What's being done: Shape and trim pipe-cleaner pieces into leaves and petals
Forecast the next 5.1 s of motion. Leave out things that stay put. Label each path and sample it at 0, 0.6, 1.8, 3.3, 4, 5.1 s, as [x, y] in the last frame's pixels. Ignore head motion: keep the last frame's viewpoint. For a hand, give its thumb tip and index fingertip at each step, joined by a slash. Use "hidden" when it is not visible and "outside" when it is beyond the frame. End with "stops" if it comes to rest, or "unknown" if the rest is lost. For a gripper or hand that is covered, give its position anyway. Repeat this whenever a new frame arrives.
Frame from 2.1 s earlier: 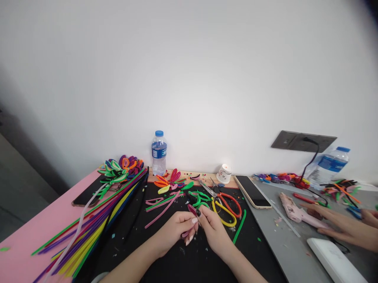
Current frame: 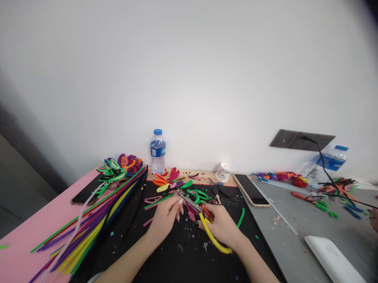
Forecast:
pink pipe-cleaner petal: [181, 199] [181, 198] [180, 198] [179, 196] [175, 210] [174, 191]
left hand: [183, 199]/[182, 213] [182, 199]/[182, 212] [182, 199]/[182, 213] [181, 197]/[182, 207] [183, 199]/[181, 207] [175, 196]/[179, 194]
right hand: [202, 223]/[210, 222] [200, 230]/[205, 220] [202, 228]/[208, 222] [202, 224]/[211, 224] [203, 225]/[213, 225] [197, 220]/[210, 226]

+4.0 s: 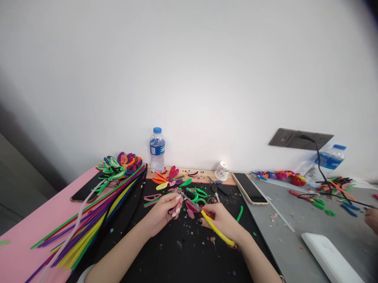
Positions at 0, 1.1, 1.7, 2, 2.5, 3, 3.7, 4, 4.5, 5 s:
pink pipe-cleaner petal: [174, 208] [173, 189] [172, 194] [177, 196] [177, 205] [173, 194] [173, 186] [174, 187] [176, 191] [176, 200]
left hand: [182, 197]/[180, 204] [174, 193]/[179, 192] [176, 192]/[178, 196] [180, 195]/[178, 200] [177, 203]/[176, 207] [177, 196]/[177, 192] [175, 194]/[179, 195] [176, 194]/[180, 193] [180, 193]/[178, 199] [179, 201]/[175, 205]
right hand: [202, 222]/[212, 222] [196, 218]/[209, 223] [198, 219]/[210, 223] [200, 221]/[212, 221] [202, 229]/[212, 223] [199, 218]/[210, 222] [198, 218]/[209, 221] [198, 217]/[209, 222] [198, 220]/[210, 222] [201, 226]/[204, 224]

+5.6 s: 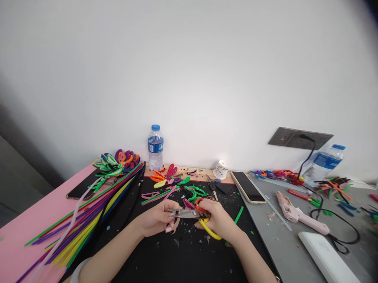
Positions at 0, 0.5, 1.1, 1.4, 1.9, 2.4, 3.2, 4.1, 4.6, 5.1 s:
scissors with yellow and orange handles: [200, 215] [196, 221] [193, 229] [204, 212] [207, 206] [203, 211] [204, 212] [200, 210] [200, 211] [208, 202]
pink pipe-cleaner petal: [175, 219] [172, 237] [171, 247] [178, 215] [177, 191] [169, 194] [174, 193] [169, 192] [173, 189] [187, 182]
left hand: [173, 219]/[175, 221] [173, 237]/[171, 240] [165, 255]/[171, 261] [178, 219]/[178, 220] [178, 192]/[176, 194] [174, 192]/[177, 193] [178, 194]/[177, 200] [172, 191]/[174, 194] [174, 193]/[176, 195] [186, 185]/[189, 188]
right hand: [197, 225]/[207, 218] [200, 220]/[203, 220] [196, 221]/[197, 223] [203, 217]/[205, 206] [203, 208]/[211, 210] [198, 218]/[208, 219] [200, 220]/[210, 219] [196, 222]/[205, 215] [196, 221]/[208, 217] [204, 208]/[214, 211]

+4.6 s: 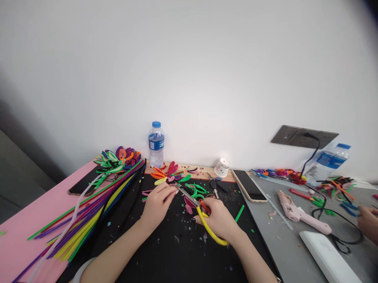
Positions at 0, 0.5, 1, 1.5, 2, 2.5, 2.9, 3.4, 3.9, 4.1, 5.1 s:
scissors with yellow and orange handles: [201, 208] [208, 200] [205, 202] [204, 203] [204, 202] [204, 202] [205, 202] [208, 202] [211, 202] [213, 199] [212, 197]
pink pipe-cleaner petal: [174, 186] [188, 179] [186, 181] [184, 181] [184, 180] [183, 180] [184, 181] [185, 184] [186, 187] stops
left hand: [175, 190]/[177, 193] [187, 183]/[190, 186] [185, 184]/[189, 184] [184, 183]/[188, 184] [184, 182]/[188, 185] [183, 182]/[188, 183] [185, 183]/[188, 185] [189, 185]/[187, 191] [190, 188]/[188, 193] stops
right hand: [197, 219]/[209, 215] [204, 206]/[214, 209] [200, 208]/[211, 211] [198, 209]/[209, 211] [198, 208]/[209, 210] [198, 209]/[209, 211] [200, 208]/[212, 213] [204, 208]/[215, 211] [208, 209]/[214, 206] [210, 205]/[211, 199] [211, 203]/[211, 192]

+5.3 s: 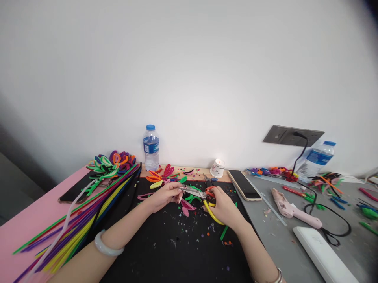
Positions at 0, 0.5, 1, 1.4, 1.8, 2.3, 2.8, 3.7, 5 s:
scissors with yellow and orange handles: [208, 198] [209, 197] [205, 205] [204, 205] [204, 204] [204, 205] [205, 206] [206, 213] [207, 203]
pink pipe-cleaner petal: [181, 189] [179, 186] [175, 185] [178, 190] [179, 191] [179, 191] [182, 193] [179, 210] [183, 193]
left hand: [184, 190]/[183, 192] [183, 184]/[180, 189] [181, 185]/[182, 187] [185, 189]/[187, 192] [184, 189]/[187, 192] [184, 190]/[186, 194] [185, 190]/[184, 194] [179, 209]/[179, 211] [187, 190]/[183, 201]
right hand: [205, 206]/[208, 194] [205, 200]/[214, 208] [202, 209]/[213, 215] [201, 210]/[211, 215] [201, 210]/[212, 215] [202, 211]/[213, 215] [203, 212]/[214, 214] [204, 223]/[211, 216] [203, 210]/[211, 210]

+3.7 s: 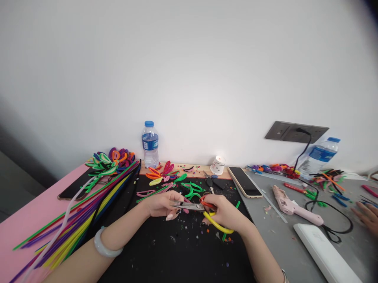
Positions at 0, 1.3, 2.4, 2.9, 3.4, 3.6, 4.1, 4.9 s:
scissors with yellow and orange handles: [206, 210] [207, 200] [205, 203] [206, 199] [213, 192] [211, 194] [207, 198] [205, 200]
pink pipe-cleaner petal: [179, 208] [183, 190] [184, 192] [185, 192] [186, 189] [183, 185] [177, 187] [177, 189]
left hand: [179, 206]/[178, 208] [187, 187]/[183, 198] [188, 190]/[184, 201] [189, 191]/[186, 202] [186, 187]/[190, 191] [183, 184]/[189, 185] [182, 185]/[184, 188] [184, 187]/[185, 190]
right hand: [204, 220]/[211, 214] [203, 207]/[211, 207] [201, 212]/[208, 208] [202, 203]/[211, 209] [210, 195]/[218, 198] [206, 199]/[213, 196] [203, 205]/[211, 202] [201, 206]/[211, 207]

